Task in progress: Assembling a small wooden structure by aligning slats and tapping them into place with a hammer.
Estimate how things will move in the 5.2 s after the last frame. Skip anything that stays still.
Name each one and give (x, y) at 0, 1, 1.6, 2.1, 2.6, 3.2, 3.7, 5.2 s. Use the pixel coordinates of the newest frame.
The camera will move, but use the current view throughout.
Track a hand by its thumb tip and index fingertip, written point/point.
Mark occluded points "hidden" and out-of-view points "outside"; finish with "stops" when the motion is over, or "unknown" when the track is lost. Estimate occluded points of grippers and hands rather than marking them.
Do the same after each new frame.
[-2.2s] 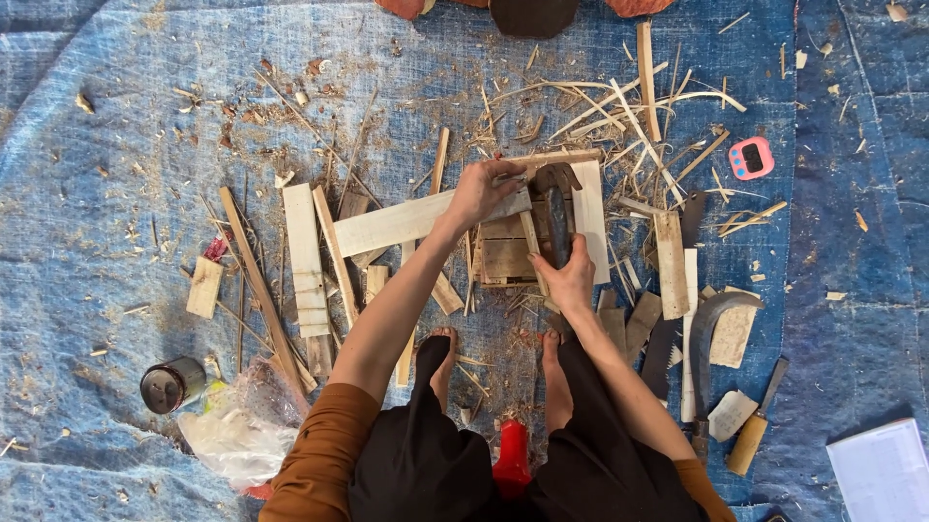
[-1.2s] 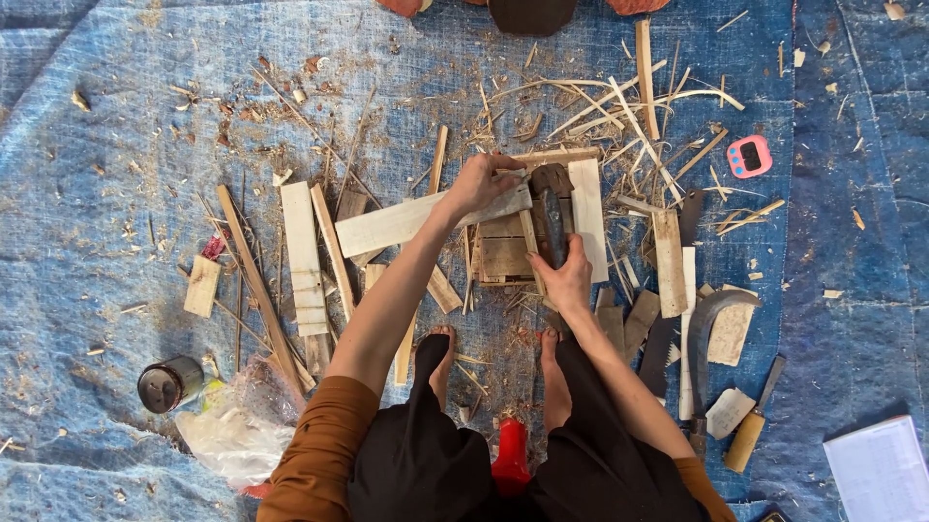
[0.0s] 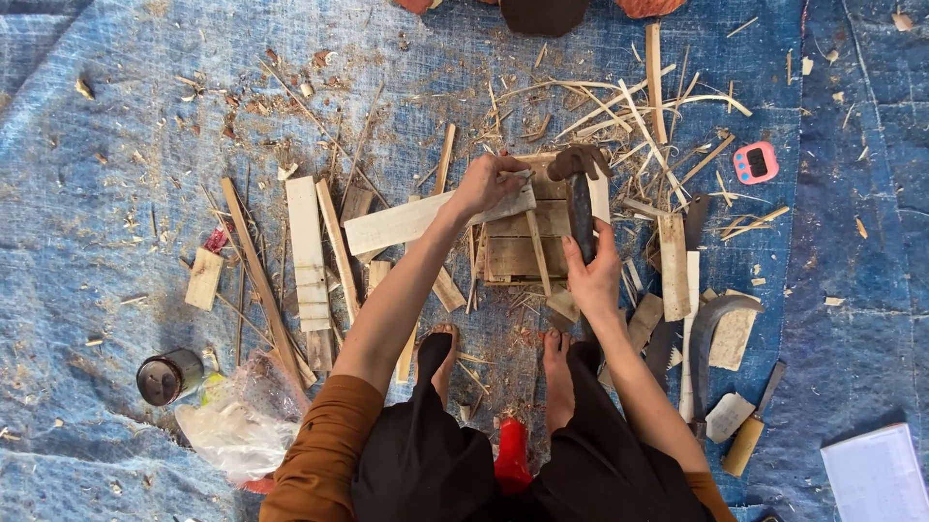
claw hammer: (582, 220) (612, 227) (596, 229) (652, 226) (639, 262) stops
long pale wooden slat: (434, 216) (434, 216) (434, 219) (435, 221) (431, 222) (430, 219) (433, 221) (434, 247)
short pale wooden slat: (599, 207) (595, 223) (578, 208) (592, 220) (592, 220) (592, 220) (581, 221) (623, 231)
left hand: (522, 184)/(529, 169) (520, 184)/(528, 169) (519, 184)/(525, 170) (517, 184)/(523, 169) (517, 185)/(523, 171) (519, 185)/(526, 170) (516, 186)/(524, 173) (501, 202)/(503, 190)
right hand: (573, 237)/(586, 224) (610, 243)/(624, 219) (585, 247)/(605, 220) (636, 247)/(660, 220) (639, 214)/(656, 190) (533, 173)/(528, 161) (570, 168)/(564, 160) (555, 210)/(549, 198)

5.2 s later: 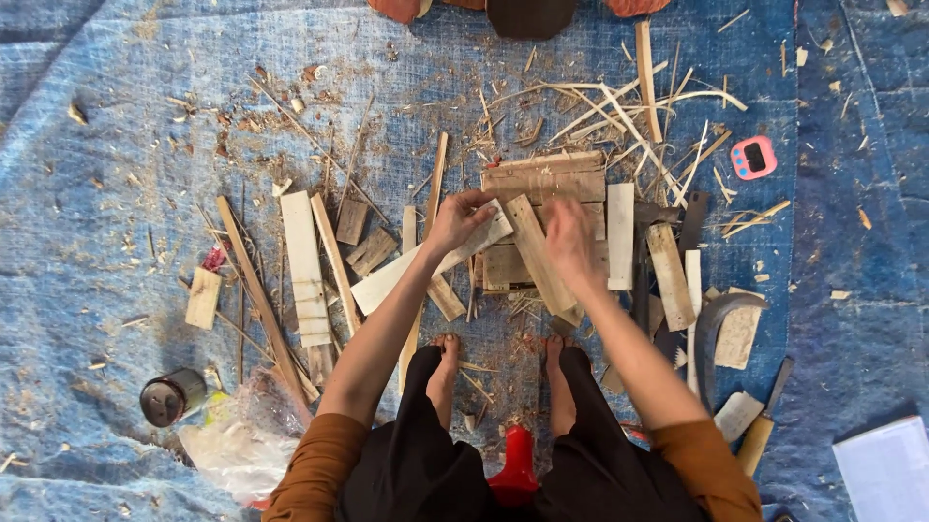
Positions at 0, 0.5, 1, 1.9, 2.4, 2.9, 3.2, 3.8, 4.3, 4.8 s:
long pale wooden slat: (431, 258) (420, 241) (429, 237) (428, 234) stops
short tan wooden slat: (539, 254) (526, 221) (529, 225) (535, 258) stops
left hand: (496, 210)/(497, 197) (498, 197)/(506, 185) (507, 190)/(515, 176) (513, 187)/(519, 175) stops
right hand: (550, 216)/(544, 204) (530, 237)/(533, 227) (526, 232)/(530, 224) (556, 200)/(540, 188) (534, 186)/(527, 181) stops

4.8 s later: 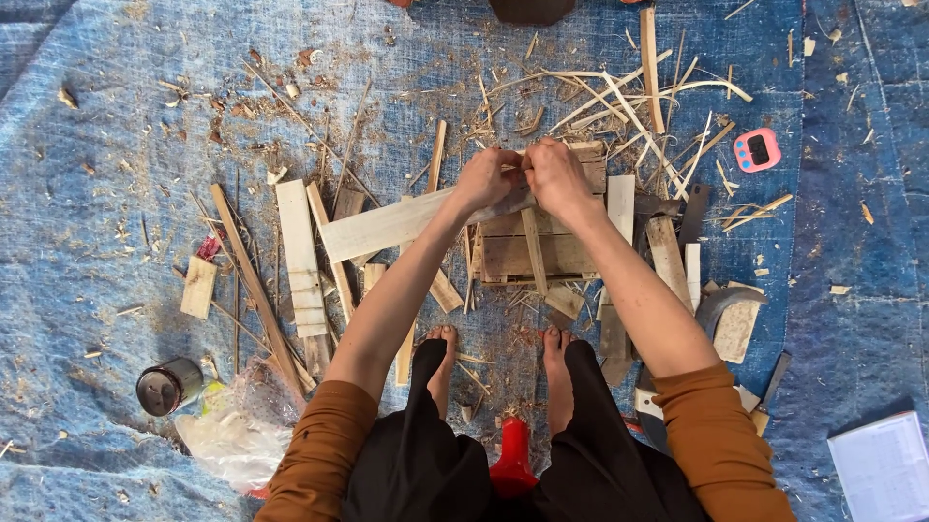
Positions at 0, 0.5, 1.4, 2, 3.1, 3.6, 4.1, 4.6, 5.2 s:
right hand: (530, 172)/(527, 171) (531, 171)/(527, 169) (530, 172)/(528, 172) (530, 172)/(527, 173) (533, 173)/(532, 169) (528, 175)/(525, 173) (555, 188)/(554, 187) (536, 222)/(541, 205) (526, 221)/(525, 196)

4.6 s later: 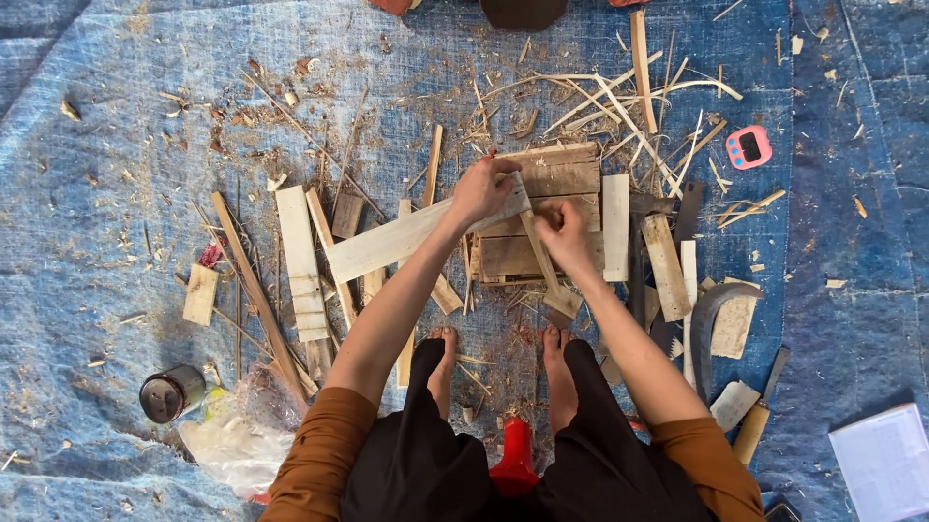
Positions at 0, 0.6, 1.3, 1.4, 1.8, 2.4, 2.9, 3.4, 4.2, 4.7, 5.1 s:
short tan wooden slat: (541, 252) (529, 232) (528, 232) (528, 232) (529, 233) (537, 252) stops
right hand: (533, 224)/(538, 207) (523, 223)/(521, 198) (520, 221)/(526, 192) (520, 220)/(527, 193) (521, 221)/(525, 193) (538, 181)/(537, 170) (525, 189)/(527, 189) (527, 189)/(527, 186) (526, 183)/(522, 185) stops

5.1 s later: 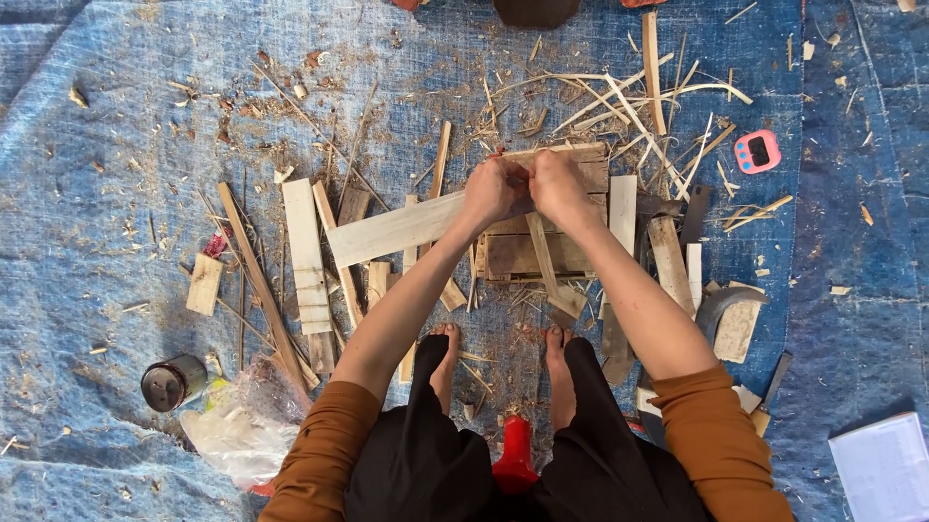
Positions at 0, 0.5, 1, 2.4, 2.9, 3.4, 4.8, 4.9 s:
claw hammer: (643, 254) (643, 254) (643, 254) (643, 254) (643, 254) (660, 269) (567, 231) (567, 231)
right hand: (533, 183)/(529, 185) (537, 182)/(535, 181) (537, 181)/(536, 180) (688, 381)/(724, 374) (628, 335)/(655, 332) (651, 297)/(672, 285) (562, 245)/(571, 229) (559, 245)/(571, 225)

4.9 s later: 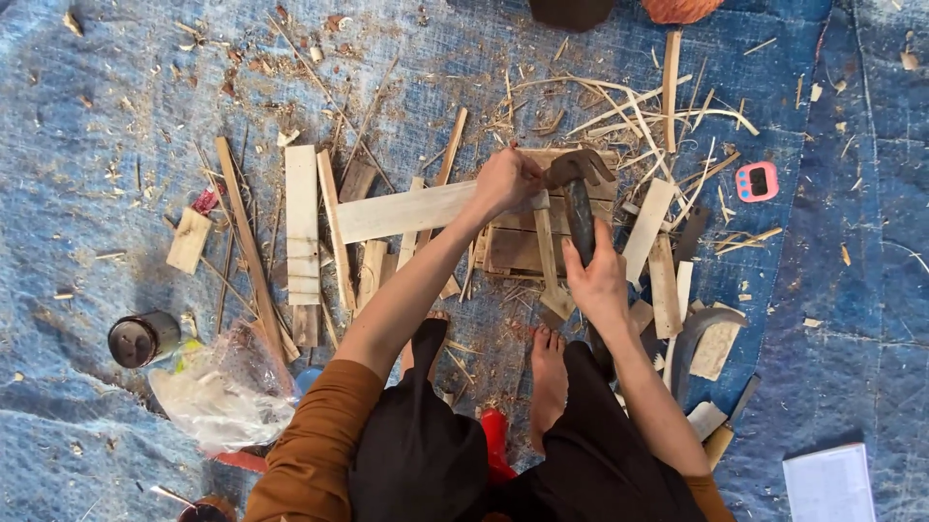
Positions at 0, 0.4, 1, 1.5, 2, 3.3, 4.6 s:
claw hammer: (582, 226) (585, 220) (589, 221) (589, 223) (587, 227) (598, 233) (656, 322)
right hand: (571, 240)/(584, 222) (573, 235)/(588, 215) (577, 234)/(590, 213) (574, 234)/(588, 215) (571, 237)/(586, 216) (580, 243)/(598, 221) (648, 327)/(663, 310)

